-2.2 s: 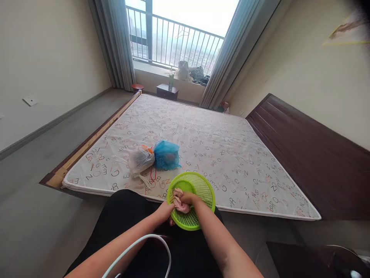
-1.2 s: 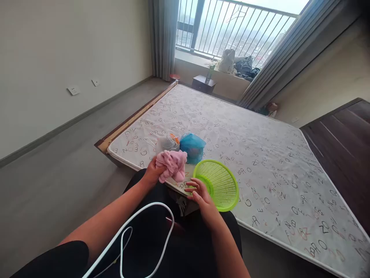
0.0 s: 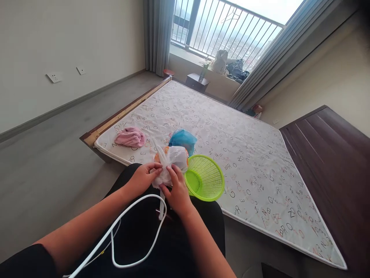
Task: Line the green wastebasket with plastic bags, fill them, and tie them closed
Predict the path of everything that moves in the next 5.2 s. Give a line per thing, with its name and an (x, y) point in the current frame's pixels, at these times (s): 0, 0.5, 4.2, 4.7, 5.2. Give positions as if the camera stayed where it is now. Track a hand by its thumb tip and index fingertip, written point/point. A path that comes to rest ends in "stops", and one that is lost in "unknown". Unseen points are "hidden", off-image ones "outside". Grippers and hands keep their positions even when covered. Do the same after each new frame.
white plastic bag with orange print: (171, 165) (165, 187) (150, 131) (140, 131) (140, 131)
left hand: (162, 168)/(163, 168) (159, 188)/(161, 183) (159, 135)/(149, 121) unknown
right hand: (164, 185)/(167, 169) (171, 184)/(170, 179) (185, 205)/(180, 201) (185, 203)/(180, 199) (184, 188)/(184, 179)

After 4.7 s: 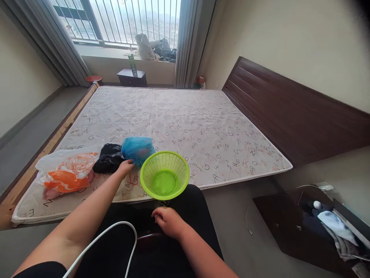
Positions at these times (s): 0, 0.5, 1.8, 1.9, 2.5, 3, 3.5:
blue drawstring plastic bag: (127, 157) (111, 163) (101, 267) (98, 274) (112, 274) (106, 257) (95, 250)
right hand: (156, 218)/(150, 218) (137, 213)/(133, 202) (115, 234)/(110, 231) (116, 238)/(108, 238) (121, 240)/(114, 238) (154, 214)/(147, 213) (169, 209)/(167, 197)

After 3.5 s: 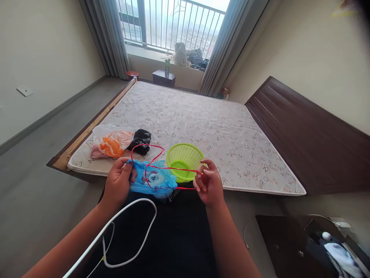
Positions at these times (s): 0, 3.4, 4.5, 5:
blue drawstring plastic bag: (154, 179) (135, 180) (153, 186) (149, 179)
knotted orange-and-white bag bundle: hidden (114, 134) (165, 124) (165, 124)
left hand: (134, 160)/(134, 163) (101, 135)/(108, 132) (152, 173)/(152, 173) (148, 198)/(149, 198)
right hand: (202, 170)/(201, 163) (167, 188)/(168, 187) (163, 208)/(160, 209) (175, 177)/(168, 176)

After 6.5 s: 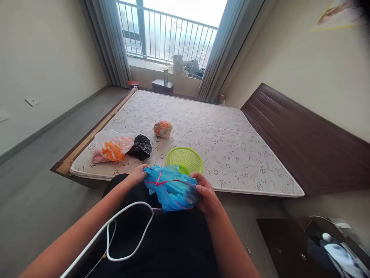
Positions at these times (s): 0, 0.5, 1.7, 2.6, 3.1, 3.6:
blue drawstring plastic bag: (171, 187) (161, 186) (174, 153) (194, 167) (198, 168) (184, 166)
left hand: (152, 171)/(152, 168) (156, 185)/(159, 172) (151, 143)/(153, 141) (189, 163)/(188, 162) (186, 152)/(187, 147) (165, 155)/(167, 158)
right hand: (193, 186)/(189, 177) (177, 173)/(173, 162) (200, 149)/(198, 145) (202, 168)/(197, 166) (213, 170)/(212, 170) (204, 170)/(204, 170)

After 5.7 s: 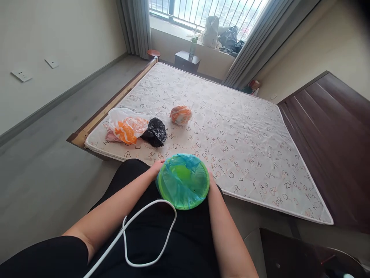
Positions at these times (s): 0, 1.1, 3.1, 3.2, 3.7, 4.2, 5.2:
green plastic wastebasket: (183, 181) (186, 182) (187, 159) stops
blue drawstring plastic bag: (183, 180) (186, 182) (187, 159) stops
knotted orange-and-white bag bundle: (181, 116) (181, 116) (182, 113) (183, 116) (173, 116) (172, 170) (149, 165)
left hand: (172, 164)/(170, 163) (169, 171)/(172, 161) (190, 121)/(187, 112) (191, 120)/(187, 115) (180, 126)/(175, 121) (183, 184)/(175, 151) (158, 167)/(156, 159)

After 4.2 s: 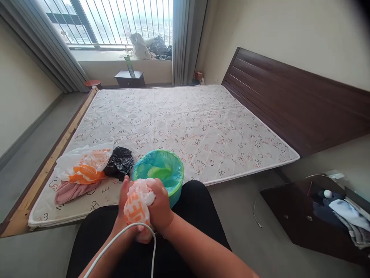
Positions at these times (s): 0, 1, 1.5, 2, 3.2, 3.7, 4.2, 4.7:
green plastic wastebasket: (159, 175) (159, 175) (159, 175) (159, 175) (157, 173) (156, 174) (151, 181) (161, 179)
blue drawstring plastic bag: (159, 175) (159, 175) (159, 175) (159, 175) (159, 175) (162, 176) (157, 180) (164, 181)
knotted orange-and-white bag bundle: (139, 202) (103, 220) (116, 228) (125, 208) (159, 176) (161, 179) (159, 181) (166, 177)
left hand: (147, 217)/(126, 184) (109, 216)/(111, 203) (105, 212)/(120, 204) (121, 193)/(135, 194) (136, 175)/(132, 169) (171, 196)/(167, 192) (168, 204)/(166, 198) (164, 208)/(168, 205)
right hand: (134, 198)/(140, 197) (112, 220)/(116, 195) (115, 215)/(115, 211) (113, 233)/(120, 210) (182, 171)/(181, 171) (190, 181)/(191, 177) (186, 180)/(187, 178) (174, 179)/(177, 182)

